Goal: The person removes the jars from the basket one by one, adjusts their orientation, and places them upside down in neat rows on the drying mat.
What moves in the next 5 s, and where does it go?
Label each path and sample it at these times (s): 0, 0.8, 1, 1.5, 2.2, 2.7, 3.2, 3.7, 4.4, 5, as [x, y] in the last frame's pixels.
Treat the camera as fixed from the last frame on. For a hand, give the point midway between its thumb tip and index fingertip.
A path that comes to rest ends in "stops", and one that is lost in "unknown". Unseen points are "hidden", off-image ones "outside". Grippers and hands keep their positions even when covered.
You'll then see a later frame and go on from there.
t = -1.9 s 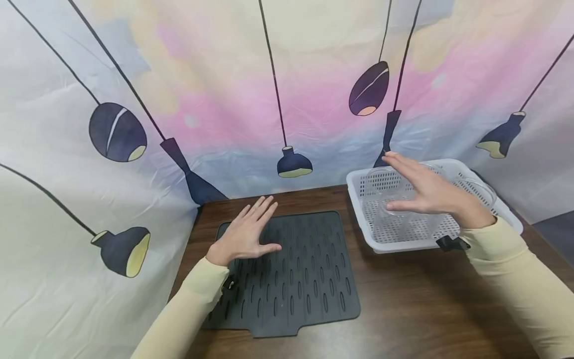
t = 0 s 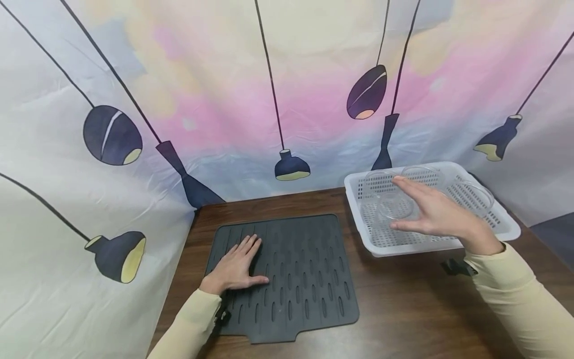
clear plastic jar: [386, 214] [386, 214] [386, 214] [386, 214] [386, 214] [379, 219] [379, 221] [378, 218] [364, 208] [352, 206]
right hand: [386, 203] [380, 206] [379, 207] [373, 206] [371, 208] [371, 219] [373, 226] [372, 219] [361, 213] [348, 210]

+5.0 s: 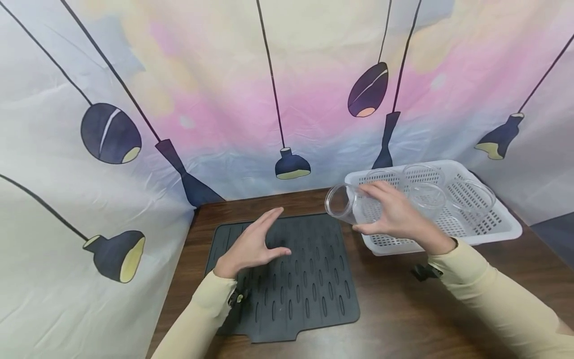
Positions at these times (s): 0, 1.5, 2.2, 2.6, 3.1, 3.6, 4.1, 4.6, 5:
clear plastic jar: [353, 205] [337, 215] [334, 217] [331, 216] [331, 212] [332, 206] [329, 202] stops
left hand: [280, 229] [306, 217] [308, 219] [304, 217] [300, 215] [294, 211] [288, 208] stops
right hand: [349, 209] [326, 218] [323, 221] [324, 219] [339, 201] [358, 187] [366, 180] [362, 183] [361, 184]

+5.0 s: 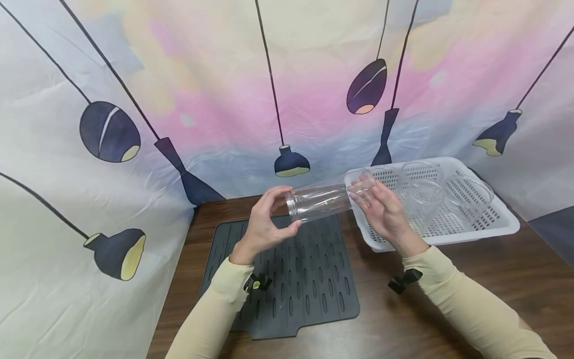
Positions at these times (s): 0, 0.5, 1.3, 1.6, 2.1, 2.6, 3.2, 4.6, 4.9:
clear plastic jar: [328, 197] [327, 196] [328, 191] [327, 190] [327, 190] [327, 193] [323, 195] [318, 201] [318, 203]
left hand: [289, 205] [289, 206] [271, 213] [262, 224] [253, 241] [248, 258] [247, 263] unknown
right hand: [360, 181] [360, 180] [357, 171] [356, 168] [348, 168] [339, 170] [323, 174] [309, 184] [306, 186]

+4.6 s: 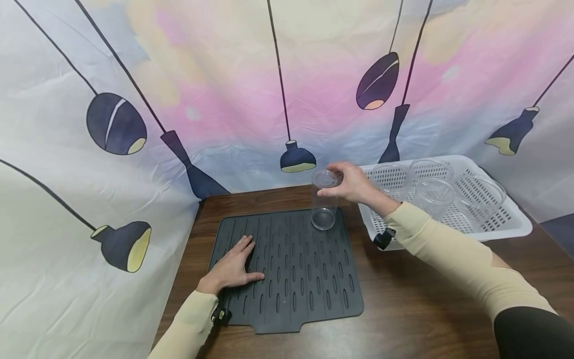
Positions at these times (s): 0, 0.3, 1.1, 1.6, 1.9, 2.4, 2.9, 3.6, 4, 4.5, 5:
right hand: [315, 181] [312, 182] [313, 179] [325, 168] [345, 162] [386, 163] [420, 167] [429, 177] [431, 182] [425, 193] [421, 201]

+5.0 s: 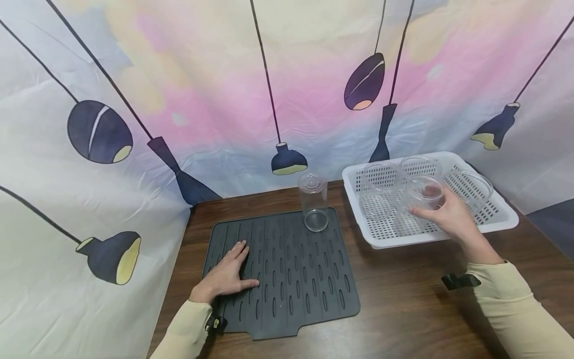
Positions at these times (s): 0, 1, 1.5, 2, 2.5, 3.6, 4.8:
clear plastic jar: [418, 203] [416, 198] [410, 191] [399, 184] [383, 178] [357, 178] [345, 186]
left hand: [246, 265] [247, 256] [248, 238] [256, 225] [266, 213] [292, 193] [307, 190]
right hand: [412, 198] [410, 195] [400, 185] [386, 181] [373, 177] [344, 179] [324, 189]

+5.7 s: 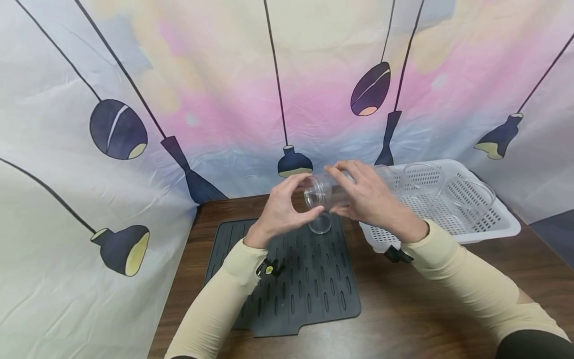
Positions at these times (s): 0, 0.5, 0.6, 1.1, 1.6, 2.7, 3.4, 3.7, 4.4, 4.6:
left hand: [311, 191] [307, 190] [306, 190] [306, 189] [302, 188] [303, 189] [304, 189] [303, 191] [280, 209] [275, 215]
right hand: [321, 192] [345, 171] [352, 168] [378, 153] [385, 154] [372, 168] stops

